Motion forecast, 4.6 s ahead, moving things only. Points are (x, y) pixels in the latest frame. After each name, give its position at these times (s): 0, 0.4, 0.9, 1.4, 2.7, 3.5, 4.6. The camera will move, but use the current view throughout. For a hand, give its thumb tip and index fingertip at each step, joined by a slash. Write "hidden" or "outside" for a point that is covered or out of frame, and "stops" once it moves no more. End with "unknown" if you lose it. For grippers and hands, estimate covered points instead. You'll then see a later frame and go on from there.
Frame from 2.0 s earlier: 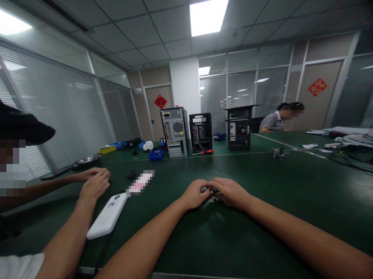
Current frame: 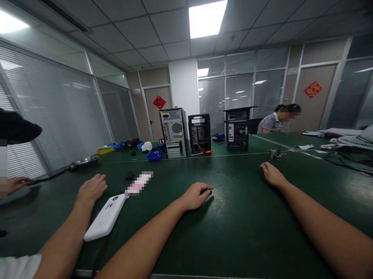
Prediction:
small gray metal cylinder: hidden hidden (273, 160) (269, 168) hidden hidden hidden
left hand: (211, 193)/(215, 190) (211, 193)/(215, 190) (211, 194)/(215, 190) (211, 194)/(214, 191) (201, 190)/(198, 183) (208, 188)/(207, 186) (207, 187)/(209, 188)
right hand: (262, 166)/(260, 167) (266, 162)/(263, 163) (275, 163)/(273, 162) (268, 168)/(268, 167) (269, 169)/(266, 168) (223, 186)/(216, 181) (214, 189)/(206, 180)

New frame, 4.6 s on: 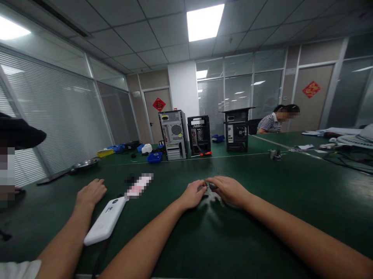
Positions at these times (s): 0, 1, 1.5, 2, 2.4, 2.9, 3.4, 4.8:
small gray metal cylinder: hidden hidden hidden (274, 158) (277, 165) (278, 170) (278, 169) hidden
left hand: (207, 188)/(209, 190) (211, 192)/(215, 194) (211, 195)/(214, 194) stops
right hand: (214, 191)/(206, 182) (214, 192)/(214, 191) (261, 166)/(262, 169) (273, 160)/(271, 160) (278, 164)/(281, 166) (279, 167)/(282, 170) (278, 167)/(282, 169) (278, 169)/(279, 171)

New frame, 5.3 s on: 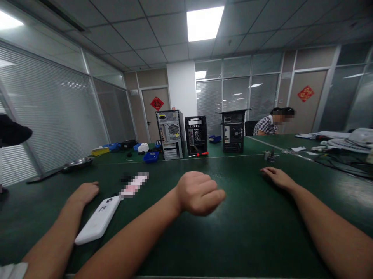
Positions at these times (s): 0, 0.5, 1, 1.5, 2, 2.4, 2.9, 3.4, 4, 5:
small gray metal cylinder: (255, 179) (234, 184) (208, 191) (208, 193) hidden hidden hidden hidden hidden (265, 178)
left hand: (219, 203)/(218, 200) (195, 189)/(195, 186) (207, 198)/(202, 192) (205, 196)/(203, 192) (186, 181)/(184, 182) (192, 186)/(188, 186) (210, 195)/(208, 193) (207, 195)/(204, 196) (206, 197)/(203, 196) (206, 199)/(204, 197)
right hand: (265, 170)/(261, 172) (224, 176)/(222, 174) (206, 194)/(206, 190) (210, 202)/(201, 185) (216, 182)/(216, 173) (213, 181)/(217, 184) (209, 196)/(210, 191) (224, 178)/(225, 178) (259, 168)/(258, 173) (268, 171)/(265, 168)

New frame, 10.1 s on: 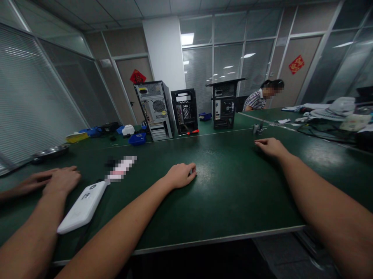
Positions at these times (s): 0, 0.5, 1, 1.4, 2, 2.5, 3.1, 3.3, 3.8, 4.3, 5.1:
small gray metal cylinder: (257, 148) (253, 145) (206, 158) (199, 166) hidden hidden hidden hidden hidden (248, 148) (248, 148)
small gray metal cylinder: hidden hidden hidden hidden hidden hidden hidden hidden hidden (254, 136) (248, 142)
left hand: (196, 174)/(194, 173) (196, 174)/(194, 173) (198, 170)/(195, 170) (197, 169)/(194, 169) (192, 166)/(192, 163) (197, 169)/(195, 174) (199, 171)/(194, 175) (198, 172)/(196, 173) stops
right hand: (256, 143)/(256, 142) (251, 149)/(250, 140) (206, 163)/(203, 158) (201, 171)/(195, 165) (210, 157)/(201, 149) (198, 172)/(197, 168) (205, 159)/(206, 159) (222, 146)/(222, 146) (244, 141)/(244, 142) (254, 136)/(254, 135) (249, 141)/(248, 140)

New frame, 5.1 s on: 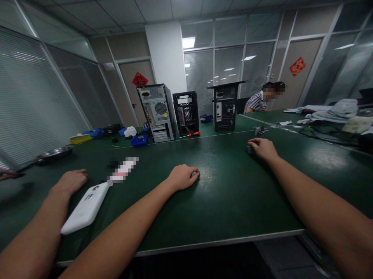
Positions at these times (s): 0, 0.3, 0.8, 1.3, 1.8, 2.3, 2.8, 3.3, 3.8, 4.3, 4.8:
small gray metal cylinder: (250, 150) (250, 150) (250, 150) (248, 149) (219, 156) (201, 168) hidden hidden hidden hidden (242, 153)
left hand: (199, 175)/(199, 174) (199, 175)/(199, 174) (199, 175)/(199, 174) (199, 175)/(199, 174) (198, 170)/(196, 166) (198, 171)/(196, 170) (198, 172)/(196, 171) (199, 173)/(197, 176) stops
right hand: (250, 143)/(249, 143) (249, 142)/(249, 143) (248, 145)/(251, 146) (244, 149)/(244, 146) (218, 159)/(212, 153) (203, 173)/(196, 168) (213, 157)/(205, 150) (200, 174)/(199, 171) (230, 148)/(229, 150) (239, 146)/(239, 148) (242, 148)/(242, 146)

